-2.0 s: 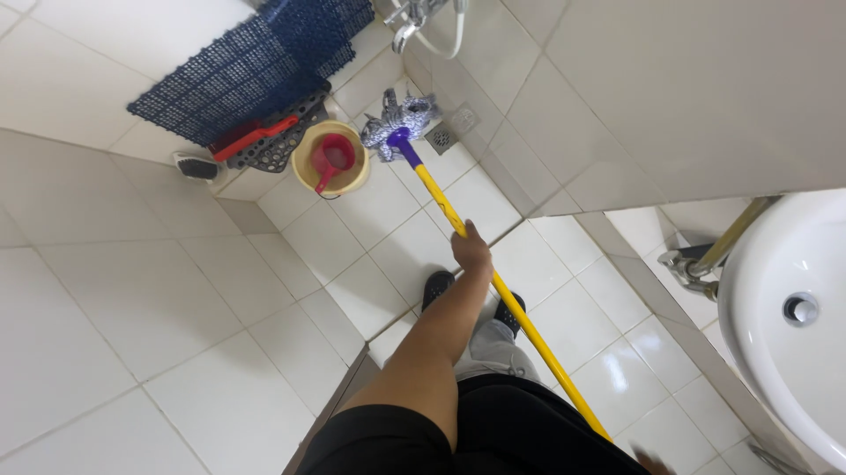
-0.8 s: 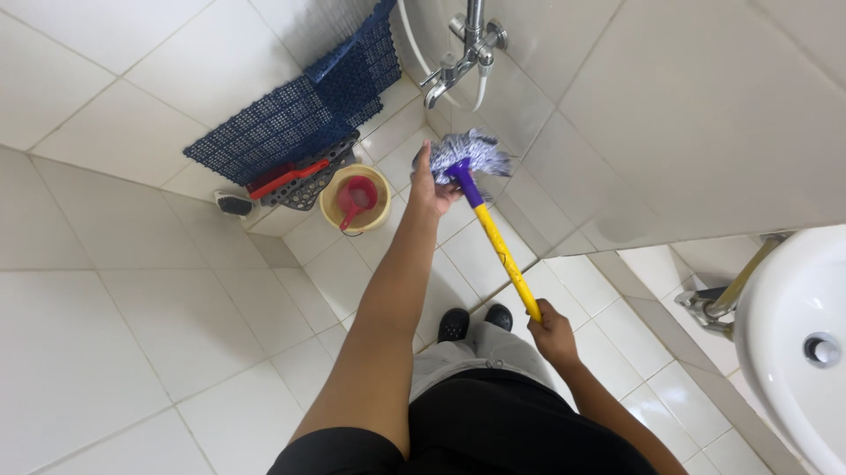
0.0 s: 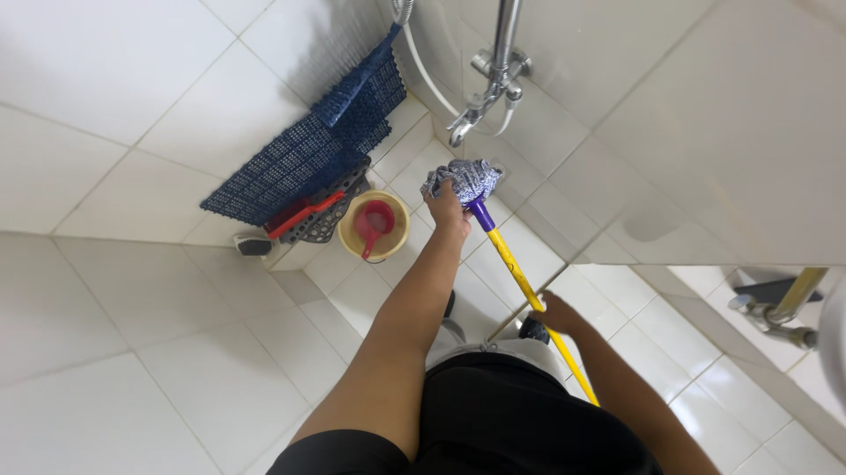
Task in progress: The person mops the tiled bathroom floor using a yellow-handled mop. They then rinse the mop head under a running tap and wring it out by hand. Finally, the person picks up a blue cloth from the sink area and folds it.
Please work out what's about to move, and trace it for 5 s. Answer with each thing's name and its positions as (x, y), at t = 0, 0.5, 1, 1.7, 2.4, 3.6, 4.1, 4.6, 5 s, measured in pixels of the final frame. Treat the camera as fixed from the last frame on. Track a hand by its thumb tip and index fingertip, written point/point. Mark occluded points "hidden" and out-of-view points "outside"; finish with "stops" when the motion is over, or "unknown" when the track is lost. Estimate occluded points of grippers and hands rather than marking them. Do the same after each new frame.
yellow-handled mop: (497, 240) (477, 234) (476, 234) (473, 232) (459, 229) (463, 231) (462, 235) stops
chrome tap lever: (457, 120) (468, 112) (474, 117) (471, 126) stops
left hand: (449, 177)/(433, 181) (439, 166)/(436, 165) (432, 153)/(444, 157) (403, 145)/(445, 161) (435, 154)/(440, 156) (431, 173)/(436, 163) (443, 165)/(445, 159) (443, 167)/(446, 163) (433, 166)/(435, 156)
right hand: (529, 305)/(540, 285) (450, 109)/(497, 104) (467, 127)/(491, 103) (459, 159)/(482, 153) (440, 154)/(457, 146) (472, 172)/(486, 158) (460, 164)/(474, 157) (465, 157)/(472, 148) (475, 159)/(482, 160)

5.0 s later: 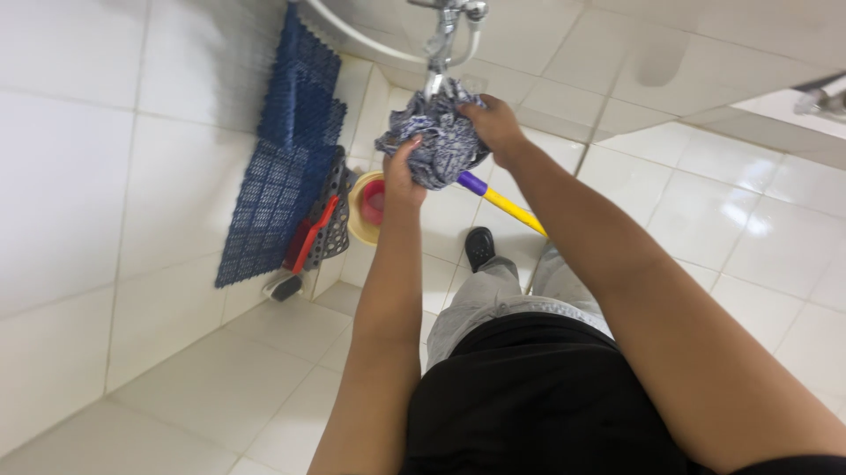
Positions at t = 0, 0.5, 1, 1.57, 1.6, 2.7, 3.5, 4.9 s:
left hand: (417, 140)/(413, 126) (404, 124)/(423, 125) (414, 130)/(412, 127) (393, 128)/(407, 115) (393, 129)/(407, 114) (419, 130)/(426, 117) (428, 121)/(416, 105) (437, 116)/(437, 113)
right hand: (459, 109)/(464, 102) (461, 141)/(453, 124) (446, 122)/(452, 109) (452, 105)/(449, 114) (453, 103)/(449, 112) (443, 94)/(444, 102) (432, 109)/(443, 105) (469, 90)/(474, 89)

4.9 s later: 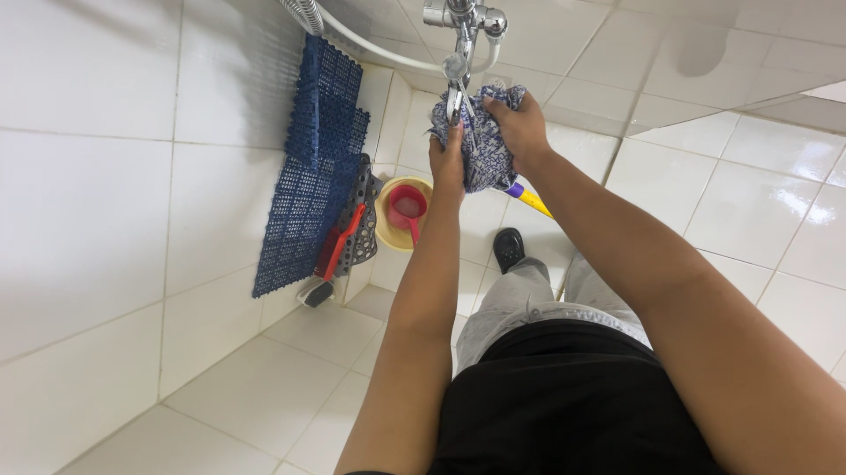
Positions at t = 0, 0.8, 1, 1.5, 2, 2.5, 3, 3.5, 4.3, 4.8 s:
yellow-handled mop: (525, 197) (509, 207) (512, 209) (509, 204) (525, 202) (505, 144) (539, 221) (522, 221) (521, 211) (535, 226)
chrome tap lever: (467, 100) (467, 100) (467, 100) (467, 100) (467, 100) (454, 89) (446, 99) stops
left hand: (456, 125)/(456, 120) (416, 131)/(435, 129) (409, 142)/(431, 133) (422, 130)/(442, 125) (439, 121)/(454, 117) (438, 115)/(450, 105) (440, 137)/(466, 130) (435, 145)/(442, 136) (406, 140)/(418, 138) (451, 144)/(453, 139)
right hand: (487, 99)/(493, 97) (458, 102)/(464, 111) (453, 109)/(441, 112) (476, 113)/(475, 111) (497, 83)/(525, 90) (435, 93)/(449, 103) (494, 115)/(486, 130) (466, 116)/(469, 123) (489, 113)/(494, 114) (473, 161)/(482, 127)

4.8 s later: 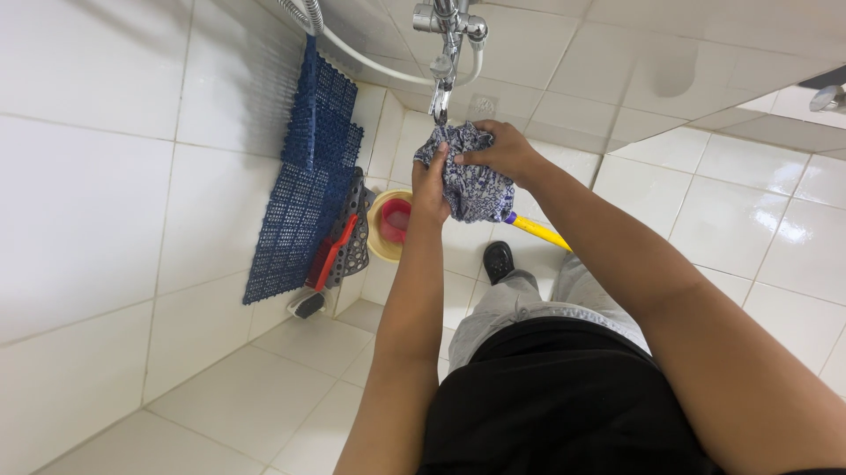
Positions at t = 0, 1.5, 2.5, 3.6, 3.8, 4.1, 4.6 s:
yellow-handled mop: (520, 222) (497, 222) (496, 205) (515, 196) (519, 197) (508, 205) (490, 211)
chrome tap lever: (436, 99) (434, 100) (456, 98) stops
left hand: (440, 144)/(443, 142) (427, 154)/(410, 160) (426, 130)/(413, 139) (457, 120)/(450, 117) (455, 120)/(464, 121) (433, 133)/(453, 129) (431, 134)/(426, 125)
right hand: (461, 159)/(469, 128) (421, 118)/(453, 56) (453, 136)/(465, 106) (470, 102)/(482, 109) (477, 101)/(482, 114) (471, 116)/(463, 108) (450, 120)/(444, 124)

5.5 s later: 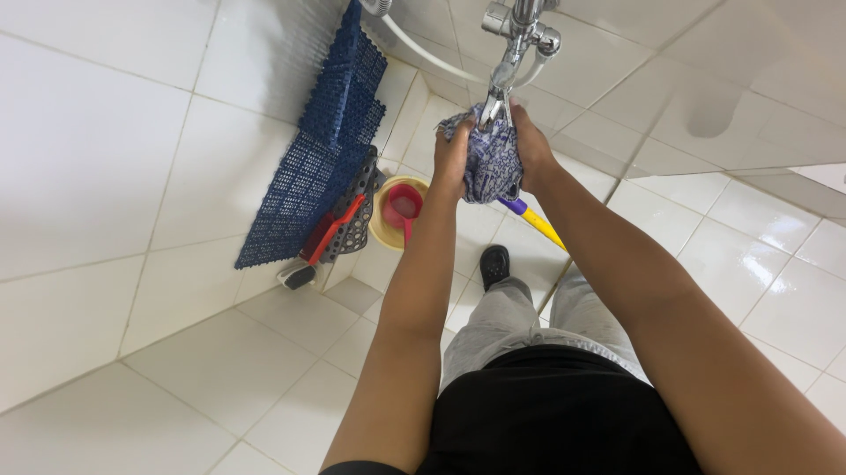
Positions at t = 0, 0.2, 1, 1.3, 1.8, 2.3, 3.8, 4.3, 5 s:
yellow-handled mop: (529, 215) (523, 213) (532, 214) (534, 219) (539, 242) (537, 242) (550, 251) stops
chrome tap lever: (506, 108) (506, 108) (492, 104) (479, 110) stops
left hand: (470, 117)/(468, 120) (470, 124)/(445, 131) (487, 133)/(473, 126) (487, 135)/(466, 133) (488, 138)/(498, 147) (473, 142)/(484, 147) (493, 154)/(460, 139) (496, 161)/(487, 162) (494, 159)/(490, 160)
right hand: (513, 101)/(485, 119) (515, 101)/(492, 120) (492, 99)/(501, 129) (508, 106)/(513, 123) (503, 138)/(496, 143) (504, 135)/(497, 139) (533, 150)/(515, 153) (501, 155)/(498, 160) (512, 147)/(511, 148)

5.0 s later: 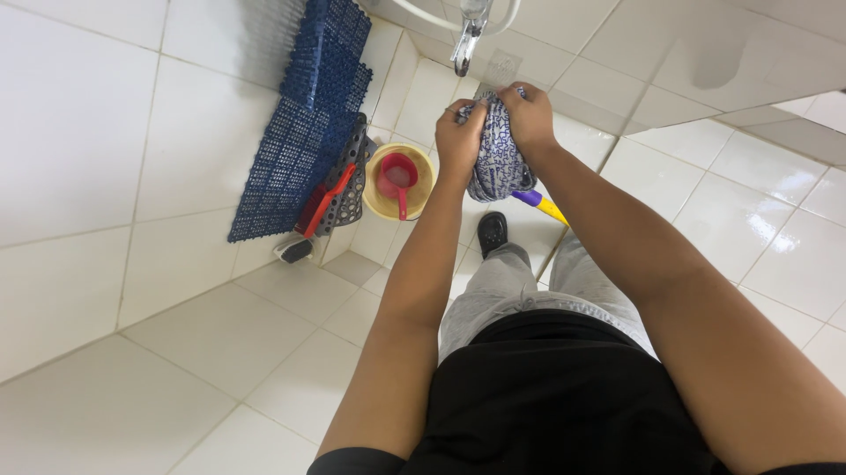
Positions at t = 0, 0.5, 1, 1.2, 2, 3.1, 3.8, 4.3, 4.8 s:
yellow-handled mop: (545, 205) (530, 169) (502, 164) (520, 182) (572, 179) outside outside outside outside
left hand: (483, 103)/(480, 106) (465, 100)/(454, 97) (482, 107)/(455, 118) (482, 106)/(455, 117) (515, 87)/(466, 85) outside outside outside outside
right hand: (502, 90)/(502, 92) (521, 92)/(525, 82) (509, 102)/(524, 112) (517, 104)/(525, 108) (569, 196)/(585, 197) (824, 321)/(840, 317) outside outside outside

